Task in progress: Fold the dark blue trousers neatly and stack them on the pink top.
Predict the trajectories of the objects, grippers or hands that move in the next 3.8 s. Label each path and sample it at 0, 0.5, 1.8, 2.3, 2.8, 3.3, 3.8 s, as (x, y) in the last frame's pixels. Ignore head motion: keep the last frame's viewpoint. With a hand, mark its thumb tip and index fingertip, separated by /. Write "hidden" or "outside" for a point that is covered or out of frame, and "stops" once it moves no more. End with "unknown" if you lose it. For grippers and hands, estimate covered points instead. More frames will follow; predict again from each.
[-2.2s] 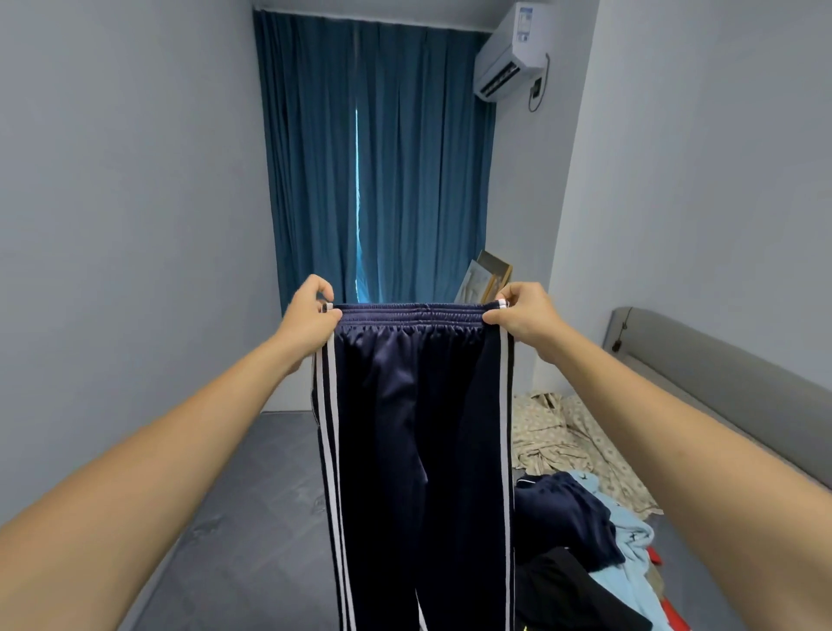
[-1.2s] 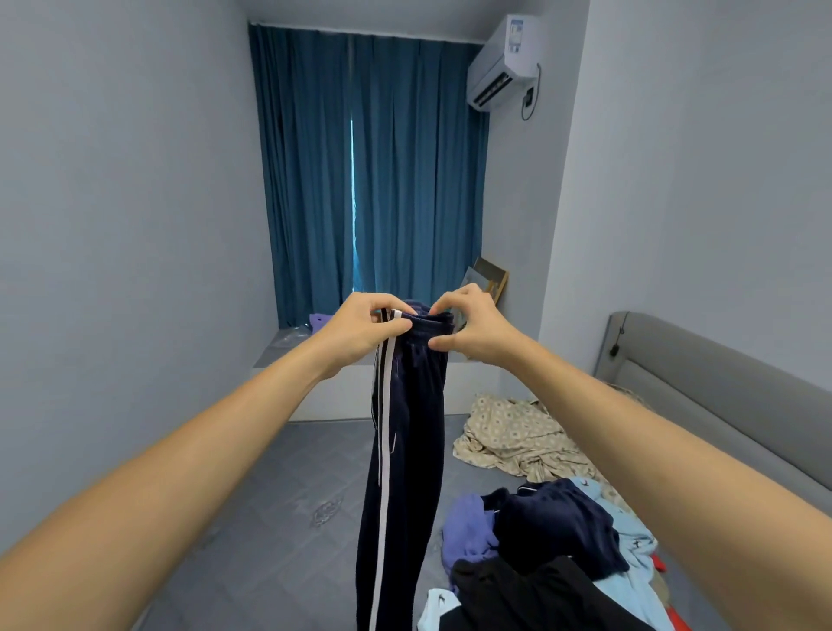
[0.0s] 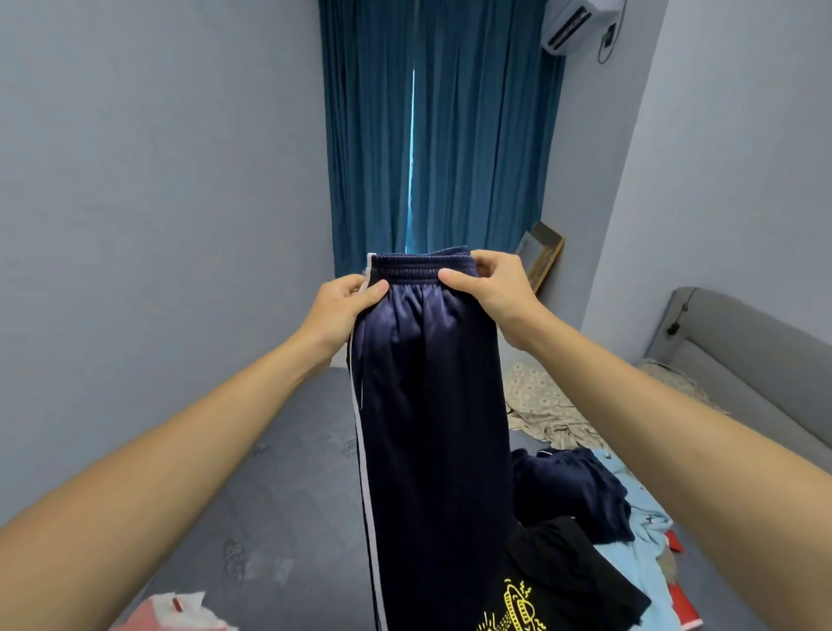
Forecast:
dark blue trousers with white stripes: (432, 468) (393, 459) (386, 567) (388, 579) (386, 610) outside outside
left hand: (385, 285)/(382, 303) (376, 336)/(372, 347) (371, 530)/(353, 508) (372, 615)/(363, 606) outside outside outside
right hand: (441, 276)/(442, 270) (412, 334)/(413, 334) (393, 529)/(401, 511) (403, 619)/(422, 595) outside outside outside

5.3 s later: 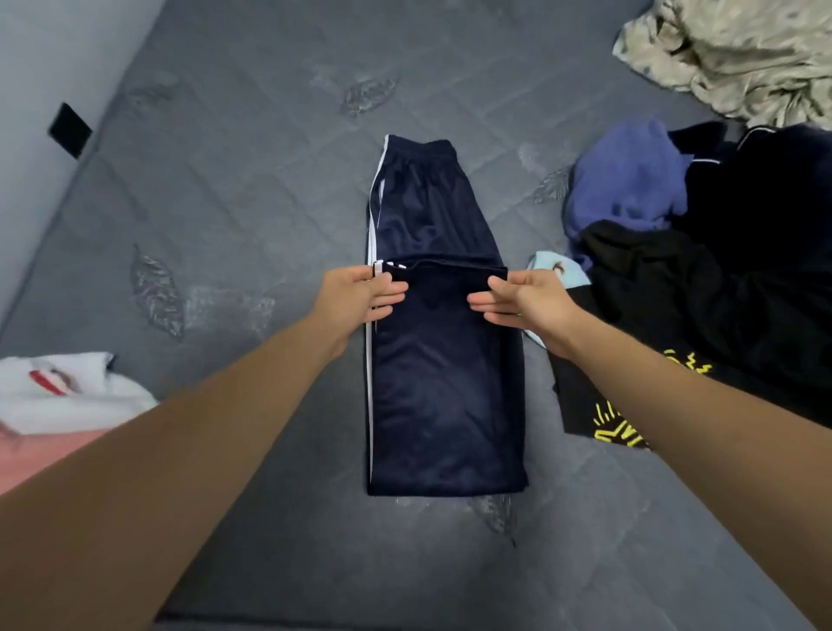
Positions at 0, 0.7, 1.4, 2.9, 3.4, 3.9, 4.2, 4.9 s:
dark blue trousers with white stripes: (442, 345) (440, 297) (439, 276) (446, 454) (443, 389) (430, 355) (426, 352) (412, 387)
left hand: (388, 279)/(391, 281) (419, 228)/(416, 196) (406, 418)/(416, 360) (367, 613)/(372, 586) (386, 344)/(385, 345) (416, 335)/(419, 300) (397, 307)/(365, 270) (373, 354)/(364, 336)
right hand: (490, 280)/(497, 284) (434, 234)/(439, 202) (475, 421)/(469, 357) (519, 584)/(517, 579) (493, 352)/(500, 359) (444, 332)/(441, 298) (459, 326)/(484, 293) (454, 372)/(463, 332)

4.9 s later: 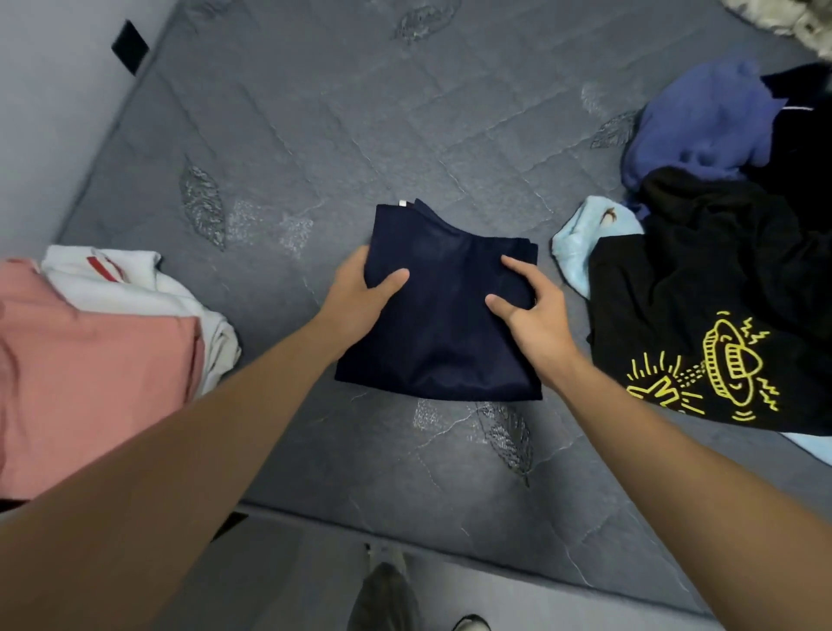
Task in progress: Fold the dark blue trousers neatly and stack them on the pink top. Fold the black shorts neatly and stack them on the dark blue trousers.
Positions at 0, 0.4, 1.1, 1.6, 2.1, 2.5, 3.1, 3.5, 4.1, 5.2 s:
dark blue trousers with white stripes: (442, 310) (227, 388) (21, 384) (66, 372) (7, 399) stops
black shorts with yellow print: (722, 306) (722, 306) (722, 306) (722, 306) (722, 306) (722, 306) (722, 306) (722, 306) (735, 340) hidden
left hand: (406, 271)/(399, 254) (80, 307)/(93, 293) outside (62, 379)/(37, 327) outside unknown
right hand: (486, 300)/(500, 262) (308, 348)/(318, 272) (59, 389)/(79, 319) (79, 380)/(91, 325) (4, 413)/(52, 312) unknown

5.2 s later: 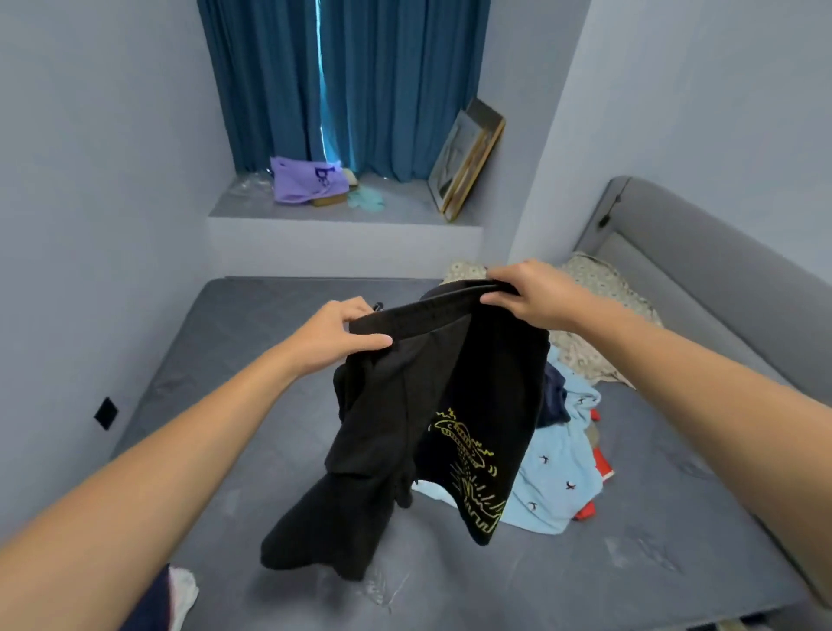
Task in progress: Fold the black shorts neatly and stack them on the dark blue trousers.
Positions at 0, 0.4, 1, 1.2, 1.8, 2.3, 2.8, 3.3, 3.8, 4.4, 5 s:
black shorts with yellow print: (429, 410) (429, 393) (424, 358) (418, 352) (410, 318) (413, 312) (398, 371) (390, 445) (383, 533) (372, 534) (346, 529)
left hand: (389, 342)/(379, 344) (336, 340)/(318, 351) (325, 218)/(318, 228) (323, 198)/(304, 208) (299, 152)/(292, 155) (289, 162)/(240, 156) (299, 274)/(280, 269) (312, 384)/(279, 388) (297, 415)/(286, 412) (373, 501)/(366, 480) (505, 621)/(487, 578)
right hand: (483, 298)/(504, 300) (519, 276)/(515, 257) (576, 274)/(588, 260) (575, 269)/(590, 262) (579, 207)/(623, 195) (573, 203)/(581, 208) (525, 281)/(540, 285) (512, 373)/(530, 379) (448, 401)/(451, 400) (428, 429)/(427, 418) (429, 427)/(427, 419)

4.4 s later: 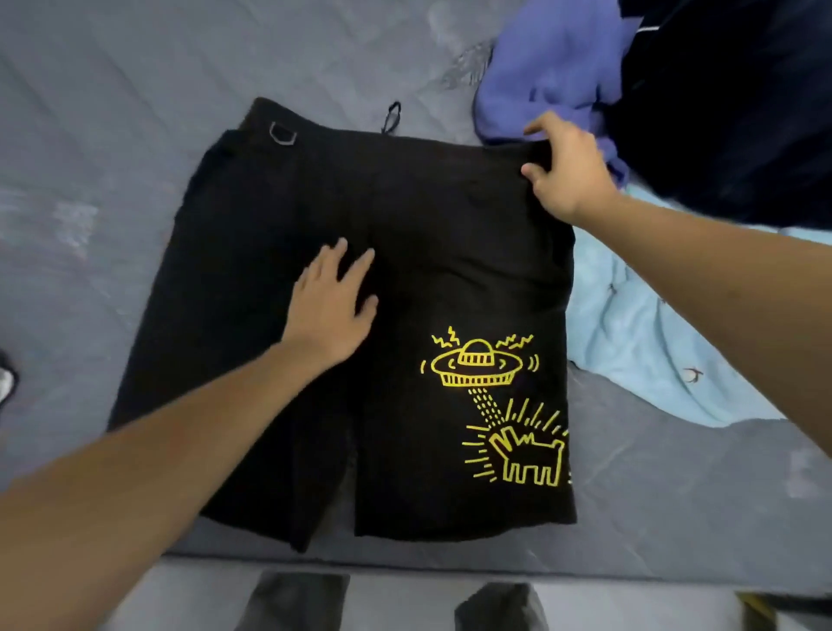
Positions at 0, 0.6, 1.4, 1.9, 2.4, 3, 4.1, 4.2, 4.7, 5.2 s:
black shorts with yellow print: (377, 319) (369, 335) (340, 338) (258, 334) (232, 343) (239, 323) (228, 404) (225, 407) (220, 417) (217, 348)
left hand: (371, 295)/(364, 250) (565, 529)/(555, 465) (372, 435)/(374, 433) (125, 443)/(126, 432) (117, 457)/(86, 426) (184, 390)/(133, 349) (105, 575)/(132, 551) (87, 606)/(133, 552) (113, 534)/(113, 524) (86, 346)/(76, 350)
right hand: (529, 170)/(533, 141) (534, 164)/(535, 143) (488, 124)/(476, 122) (277, 123)/(259, 126) (232, 204)/(215, 156) (257, 303)/(249, 256) (327, 558)/(315, 539) (323, 596)/(310, 537) (332, 553)/(313, 544) (343, 392)/(327, 394)

